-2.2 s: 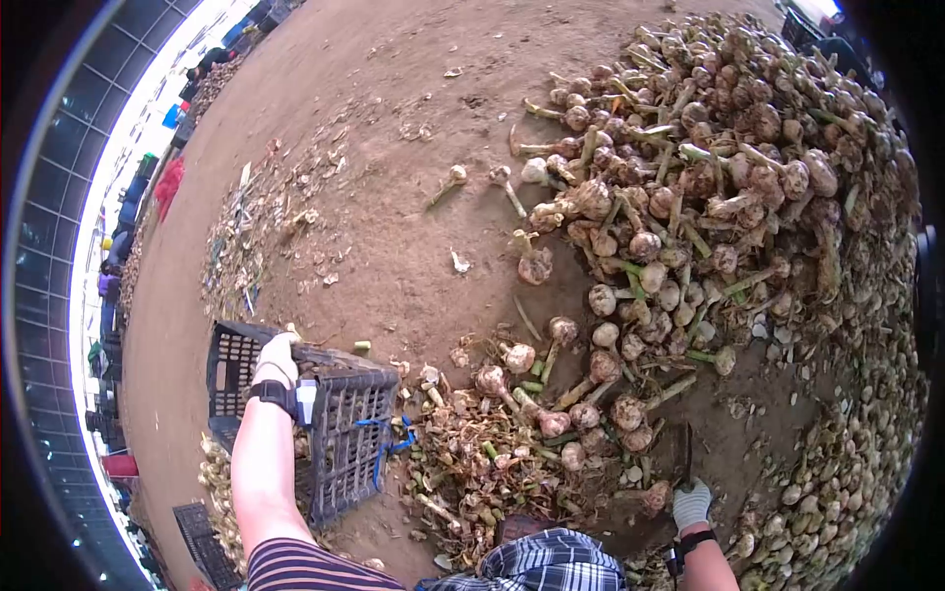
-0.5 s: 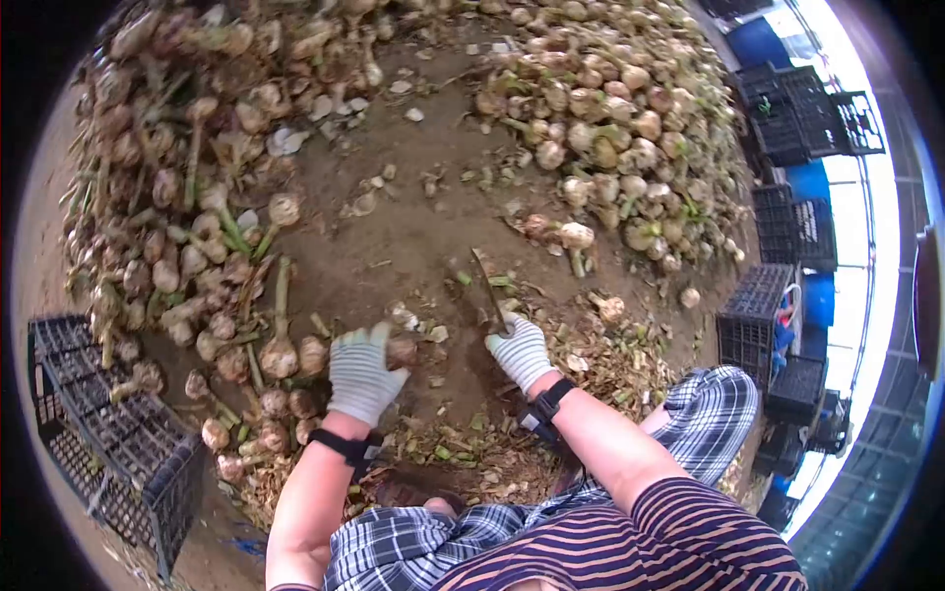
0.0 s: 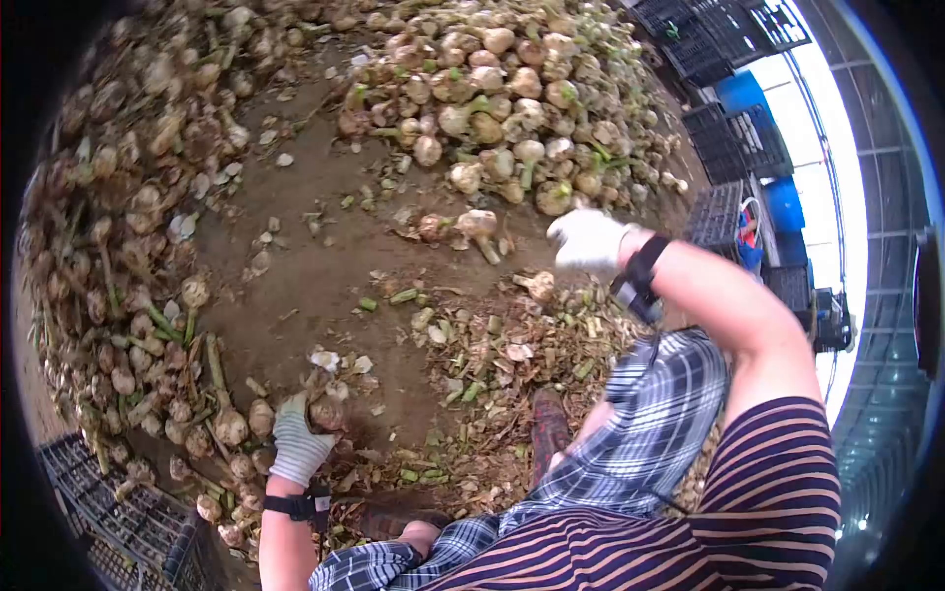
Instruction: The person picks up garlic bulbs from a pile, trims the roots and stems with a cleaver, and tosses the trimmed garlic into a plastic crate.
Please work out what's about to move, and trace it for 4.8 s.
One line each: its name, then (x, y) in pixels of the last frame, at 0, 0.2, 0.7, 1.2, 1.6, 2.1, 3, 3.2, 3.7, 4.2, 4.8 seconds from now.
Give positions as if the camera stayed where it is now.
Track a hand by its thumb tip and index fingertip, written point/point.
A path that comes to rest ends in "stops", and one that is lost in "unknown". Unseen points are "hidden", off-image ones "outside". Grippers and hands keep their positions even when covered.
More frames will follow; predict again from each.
steel cleaver: (542, 233) (599, 205) (658, 302) (682, 354) (662, 334) (597, 342) (478, 278) (513, 207) (419, 270) (284, 277) (140, 105)
garlic bulb: (326, 414) (319, 413) (288, 413) (303, 406) (303, 403) (281, 412) (312, 407) (320, 406) (307, 408) (206, 431) (228, 391)
white garlic bulb with stem: (477, 223) (477, 223) (477, 223) (477, 223) (477, 223) (477, 223) (477, 223) (493, 198) (485, 207) stops
trimmed garlic bulb: (539, 285) (539, 285) (537, 271) (575, 242) (575, 242) (575, 242) (575, 242) (575, 242) (575, 242) hidden hidden
left hand: (338, 431)/(309, 396) (331, 428)/(304, 391) (269, 383)/(290, 385) (333, 422)/(297, 377) (332, 426)/(293, 380) (261, 387)/(277, 384) (336, 421)/(308, 384) (338, 424)/(306, 382) (321, 422)/(293, 395) (220, 449)/(192, 423) (213, 426)/(189, 394)
right hand: (563, 260)/(551, 242) (645, 244)/(638, 232) (612, 325)/(610, 320) (670, 365)/(674, 381) (646, 361)/(655, 355) (622, 367)/(618, 343) (530, 293)/(514, 278) (526, 260)/(523, 236) (474, 308)/(456, 289) (341, 302)/(324, 282) (196, 146)/(203, 117)

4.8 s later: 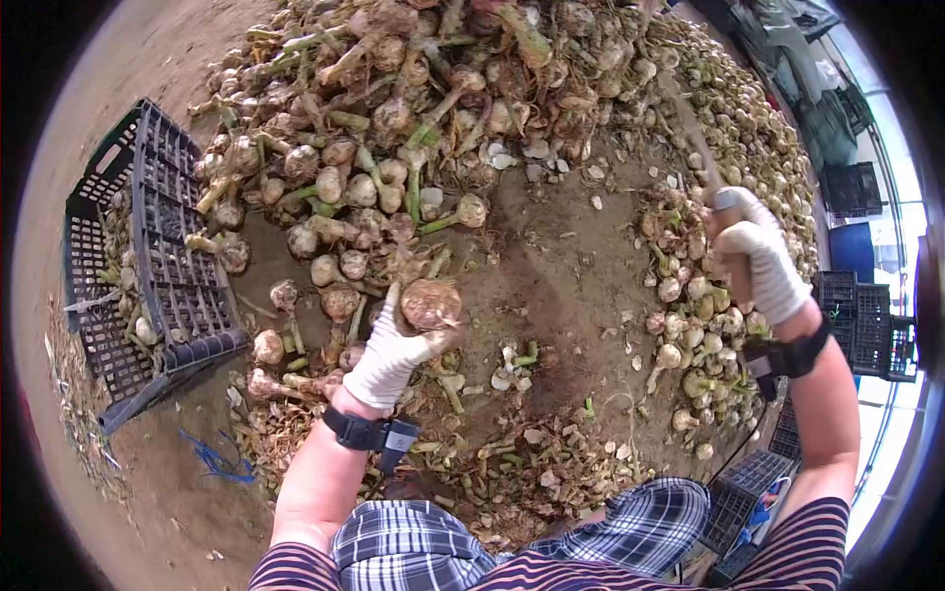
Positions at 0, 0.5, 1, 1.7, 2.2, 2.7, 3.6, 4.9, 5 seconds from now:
steel cleaver: (694, 136) (702, 69) (451, 395) (574, 369) (529, 355) (508, 385) hidden (541, 355) (534, 351)
garlic bulb: (430, 304) (447, 315) (451, 356) (496, 395) (468, 361) (617, 313) hidden hidden hidden
garlic bulb: (389, 323) (389, 323) (389, 323) (389, 323) (389, 323) (389, 323) (432, 327) (460, 329) (465, 355)
left hand: (450, 333)/(423, 279) (477, 342)/(442, 280) (456, 352)/(456, 339) (524, 441)/(518, 370) (480, 367)/(485, 354) (553, 316)/(545, 278) (452, 349)/(441, 303) (485, 361)/(477, 304) (453, 352)/(483, 319)
right hand: (720, 235)/(708, 203) (738, 179)/(724, 165) (505, 409)/(515, 408) (577, 389)/(580, 390) (517, 408)/(514, 402) (503, 422)/(502, 422) (553, 403)/(554, 399) (540, 407)/(537, 401) (537, 407)/(532, 400)

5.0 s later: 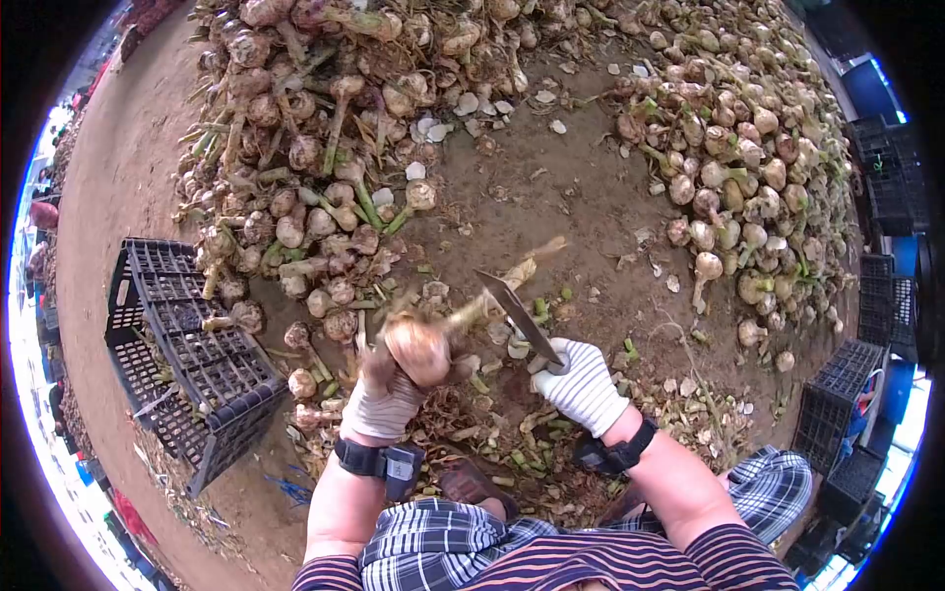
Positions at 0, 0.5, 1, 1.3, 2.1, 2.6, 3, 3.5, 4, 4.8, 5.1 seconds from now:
steel cleaver: (517, 315) (558, 309) (589, 305) (502, 346) (597, 328) (514, 300) (527, 333) (555, 353) (455, 379) (517, 328) (518, 338)
garlic bulb: (416, 349) (457, 351) hidden hidden hidden hidden hidden hidden hidden hidden hidden
garlic bulb: (421, 194) (421, 194) (437, 210) (465, 311) (437, 324) (437, 336) (664, 201) (581, 240) stops
garlic bulb: hidden hidden hidden hidden hidden hidden hidden (436, 321) (458, 343) (441, 362) (452, 343)
left hand: (366, 358)/(424, 307) (483, 317)/(483, 295) (448, 233)/(412, 192) (471, 319)/(473, 296) (473, 355)/(442, 277) (433, 311)/(442, 313) (472, 259)/(501, 217) (448, 344)/(413, 307) (443, 336)/(470, 327) (446, 357)/(458, 326) (460, 353)/(459, 324)
right hand: (535, 375)/(531, 368) (604, 370)/(608, 359) (600, 358)/(602, 356) (557, 360)/(564, 354) (593, 345)/(595, 338) (521, 361)/(519, 354) (533, 389)/(534, 388) (555, 365)/(556, 357) (521, 377)/(528, 371) (541, 376)/(543, 367) (563, 378)/(567, 367)

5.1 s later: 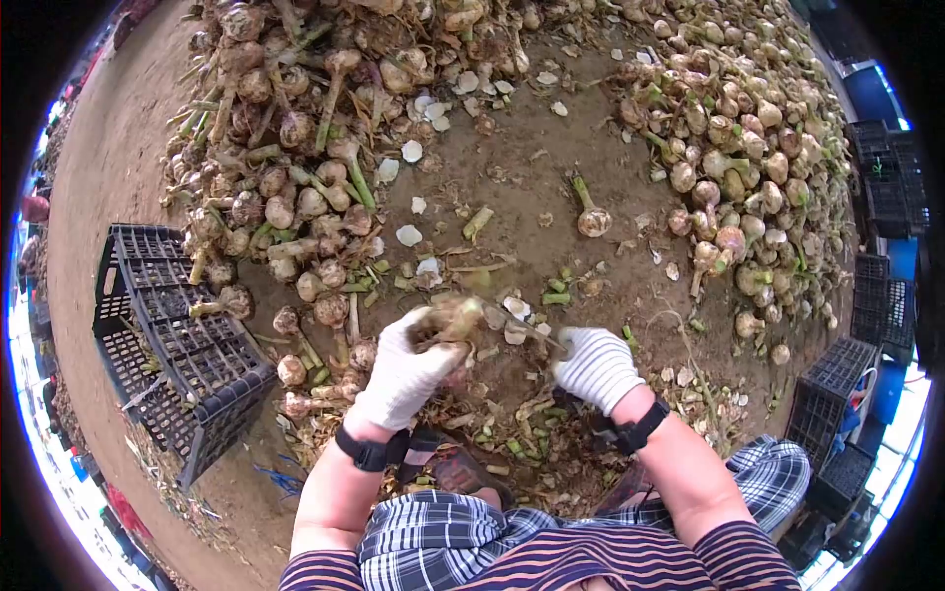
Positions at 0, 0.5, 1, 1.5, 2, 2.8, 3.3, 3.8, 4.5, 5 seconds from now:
steel cleaver: (517, 324) (687, 229) (535, 331) (414, 402) (451, 359) (437, 341) (502, 279) (377, 369) (444, 324) (406, 333)
garlic bulb: (331, 309) (331, 309) (330, 303) (402, 358) (382, 400) (296, 353) hidden hidden hidden hidden
garlic bulb: (286, 321) (286, 321) (286, 321) (286, 321) (286, 321) (286, 321) (285, 322) (321, 341) (327, 367) (342, 381)
left hand: (459, 338)/(458, 308) (337, 302)/(295, 300) (355, 307)/(307, 307) (412, 368)/(409, 345) (419, 436)/(390, 380) (287, 343)/(304, 334) (299, 317)/(258, 317) (342, 362)/(315, 324) (337, 369)/(315, 334) (337, 378)/(355, 350)
right hand: (563, 365)/(566, 354) (640, 269)/(643, 271) (544, 331)/(547, 326) (484, 400)/(493, 390) (488, 365)/(498, 353) (441, 384)/(448, 383) (498, 339)/(498, 327) (427, 369)/(437, 362) (495, 337)/(502, 326) (435, 381)/(437, 378)

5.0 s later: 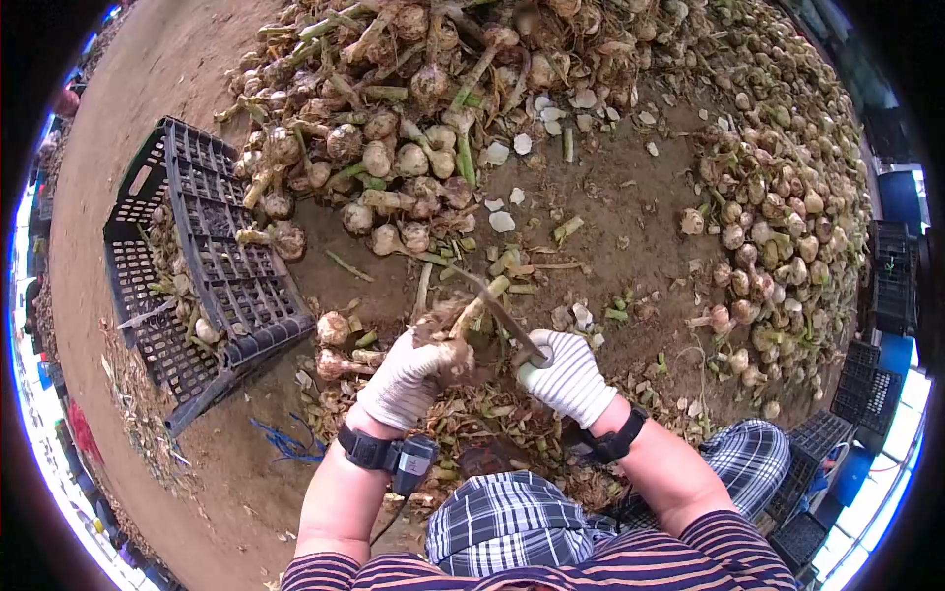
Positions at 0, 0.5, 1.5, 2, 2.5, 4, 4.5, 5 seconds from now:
steel cleaver: (502, 315) (489, 328) (458, 358) (459, 360) (519, 360) (571, 287) (494, 354) (473, 369)
garlic bulb: (447, 349) (703, 260) hidden hidden hidden hidden hidden hidden
garlic bulb: hidden hidden (455, 317) (468, 320) (471, 350) (752, 297) hidden hidden
garlic bulb: hidden hidden hidden hidden hidden hidden (454, 318) (473, 338)
left hand: (454, 344)/(468, 319) (555, 309)/(519, 206) (478, 330)/(481, 300) (477, 342)/(457, 302) (508, 364)/(491, 328) (481, 324)/(460, 269) (479, 352)/(460, 299) (490, 354)/(498, 333)
right hand: (522, 366)/(522, 363) (556, 349)/(556, 345) (523, 366)/(532, 360) (527, 370)/(535, 364) (554, 361)/(557, 353) (577, 340)/(574, 330) (555, 360)/(562, 354) (541, 371)/(546, 359)

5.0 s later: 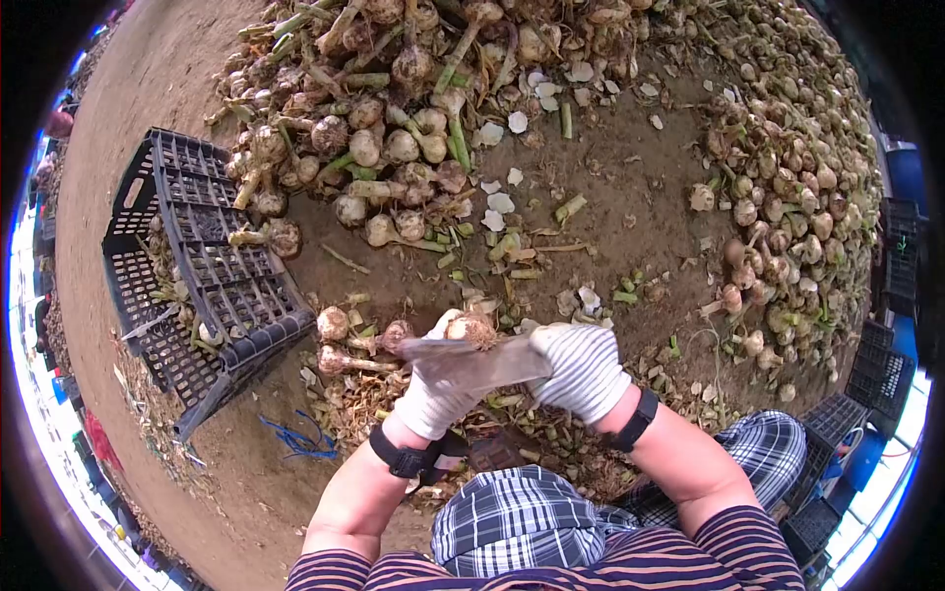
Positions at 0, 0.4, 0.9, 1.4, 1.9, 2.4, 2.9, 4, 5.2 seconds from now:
steel cleaver: (472, 362) (580, 321) (499, 317) (559, 289) (495, 349) (442, 378) (551, 285) hidden (450, 373)
garlic bulb: (470, 331) (420, 298) (463, 366) (718, 244) hidden hidden hidden hidden hidden
garlic bulb: (396, 337) (396, 337) (396, 337) (396, 337) (396, 337) (396, 337) hidden (373, 286) (457, 336)
left hand: (487, 347)/(495, 324) (454, 312)/(417, 277) (474, 358)/(487, 327) (516, 308)/(500, 228) (467, 353)/(444, 301) (463, 345)/(459, 314) (494, 343)/(459, 304) (392, 284)/(380, 269) (426, 315)/(461, 322)
right hand: (544, 362)/(550, 349) (572, 332)/(572, 320) (552, 359)/(549, 339) (582, 329)/(580, 312) (557, 356)/(566, 349) (519, 380)/(524, 368) (588, 320)/(594, 312) (593, 358)/(598, 353) (517, 378)/(521, 366)

